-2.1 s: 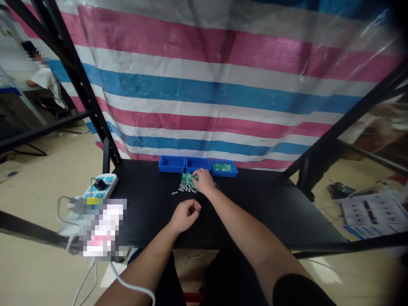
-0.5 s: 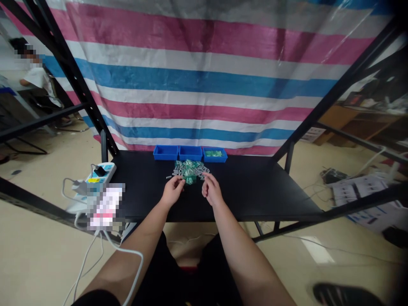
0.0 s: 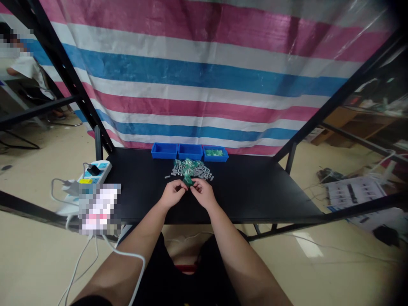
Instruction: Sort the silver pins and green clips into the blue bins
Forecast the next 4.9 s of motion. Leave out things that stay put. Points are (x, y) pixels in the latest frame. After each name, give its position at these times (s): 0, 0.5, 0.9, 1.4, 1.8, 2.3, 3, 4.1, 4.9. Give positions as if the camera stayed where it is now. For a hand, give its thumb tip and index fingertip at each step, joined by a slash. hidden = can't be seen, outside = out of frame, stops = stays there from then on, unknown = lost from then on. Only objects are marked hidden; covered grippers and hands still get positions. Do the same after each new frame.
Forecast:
small clear bag of green clips: (188, 181) (197, 180) (221, 149) (215, 153) hidden hidden hidden hidden hidden
small clear bag of green clips: hidden hidden hidden hidden hidden (188, 164) (188, 182) stops
left hand: (184, 190)/(187, 191) (187, 191)/(189, 191) (187, 190)/(188, 190) (186, 189)/(188, 189) (186, 189)/(187, 188) (186, 189)/(188, 189) (187, 186)/(185, 175) (185, 185)/(187, 180) (187, 186)/(188, 179)
right hand: (192, 188)/(191, 181) (203, 180)/(203, 179) (228, 147)/(225, 144) (221, 152)/(218, 150) (215, 155)/(212, 155) (189, 162)/(190, 160) (191, 185)/(192, 183) (191, 186)/(190, 180) (191, 186)/(189, 181)

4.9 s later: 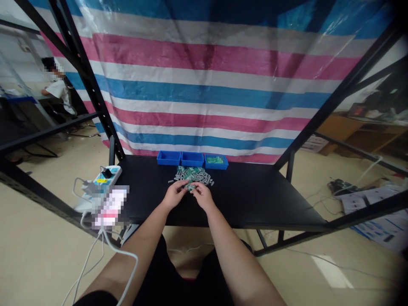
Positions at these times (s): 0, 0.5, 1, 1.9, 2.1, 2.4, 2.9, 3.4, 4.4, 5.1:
small clear bag of green clips: (191, 186) (190, 186) (190, 185) (192, 185) (210, 168) (218, 160) hidden hidden hidden hidden
small clear bag of green clips: hidden hidden hidden hidden hidden hidden hidden (198, 170) (188, 186) (188, 187)
right hand: (192, 190)/(191, 185) (193, 189)/(192, 180) (193, 187)/(191, 178) (197, 186)/(198, 185) (215, 169)/(215, 168) (223, 159)/(220, 158) (209, 162)/(212, 155) (198, 172)/(196, 166) (192, 186)/(193, 187) (193, 184)/(192, 189)

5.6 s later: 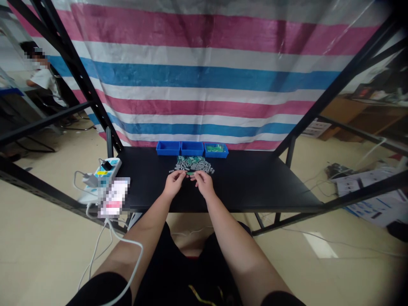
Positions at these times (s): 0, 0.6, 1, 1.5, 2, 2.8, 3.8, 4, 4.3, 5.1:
small clear bag of green clips: (190, 173) (190, 175) (191, 176) (205, 164) (219, 149) hidden hidden hidden hidden hidden
small clear bag of green clips: hidden hidden hidden hidden hidden (198, 160) (190, 183) (190, 184) (191, 183) (193, 180)
left hand: (185, 173)/(187, 173) (189, 178)/(186, 176) (189, 180)/(183, 175) (188, 178)/(184, 175) (187, 176)/(184, 174) (186, 177)/(183, 174) (189, 177)/(188, 177) (189, 177)/(188, 182) (189, 176)/(185, 182) (190, 178)/(188, 174)
right hand: (195, 173)/(193, 175) (194, 176)/(197, 172) (194, 176)/(198, 172) (208, 164)/(207, 162) (218, 151)/(217, 150) (201, 162)/(199, 159) (193, 177)/(192, 184) (193, 178)/(197, 187) (194, 176)/(197, 185) (195, 178)/(198, 179)

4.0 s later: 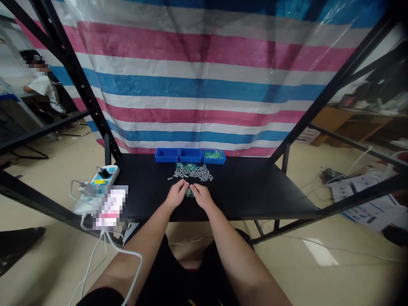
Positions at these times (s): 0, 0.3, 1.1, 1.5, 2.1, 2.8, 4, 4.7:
left hand: (189, 184)/(187, 190) (189, 184)/(184, 189) (189, 186)/(187, 181) (189, 186)/(189, 184) (187, 183)/(186, 185) (188, 183)/(187, 185) (188, 186)/(187, 182) (189, 186)/(187, 187)
right hand: (192, 186)/(196, 194) (193, 184)/(197, 193) (194, 186)/(197, 186) (197, 184)/(195, 182) (195, 184)/(196, 186) (195, 183)/(195, 185) (191, 190)/(190, 189) (194, 186)/(195, 190)

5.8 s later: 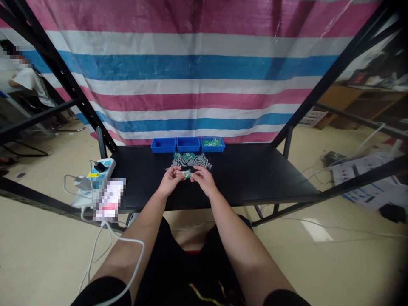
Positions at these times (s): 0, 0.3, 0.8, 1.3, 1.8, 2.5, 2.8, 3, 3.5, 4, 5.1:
small clear bag of green clips: (187, 174) (188, 175) (189, 175) (189, 174) (222, 140) (217, 143) (216, 143) hidden hidden hidden hidden
small clear bag of green clips: hidden hidden hidden hidden (188, 154) (188, 154) (188, 154) (188, 154) (187, 155) (186, 172) (186, 170)
left hand: (185, 174)/(181, 170) (186, 176)/(184, 170) (188, 177)/(187, 175) (188, 177)/(188, 175) (188, 175)/(187, 174) (186, 173)/(185, 173) (186, 173)/(185, 174) (186, 172)/(185, 173) (186, 173)/(185, 173) (184, 170)/(184, 168) (185, 174)/(185, 173)
right hand: (191, 175)/(193, 168) (190, 174)/(191, 178) (192, 174)/(192, 174) (190, 175)/(195, 175) (223, 139)/(229, 139) (222, 146)/(222, 147) (223, 146)/(222, 146) (212, 142)/(212, 140) (190, 157)/(188, 156) (191, 171)/(191, 172) (192, 173)/(190, 173)

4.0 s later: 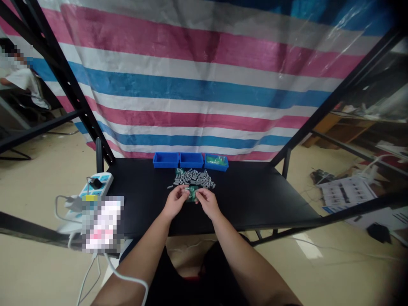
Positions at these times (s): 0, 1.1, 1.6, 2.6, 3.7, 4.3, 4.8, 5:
left hand: (189, 192)/(189, 187) (191, 196)/(190, 195) (191, 195)/(190, 194) (190, 194)/(189, 192) (193, 196)/(191, 196) (190, 195)/(188, 198) stops
right hand: (196, 192)/(196, 193) (197, 195)/(195, 194) (196, 195)/(195, 195) (197, 193)/(196, 193) (192, 198)/(193, 199) (196, 195)/(194, 196) (194, 198)/(198, 201) (195, 196)/(198, 201)

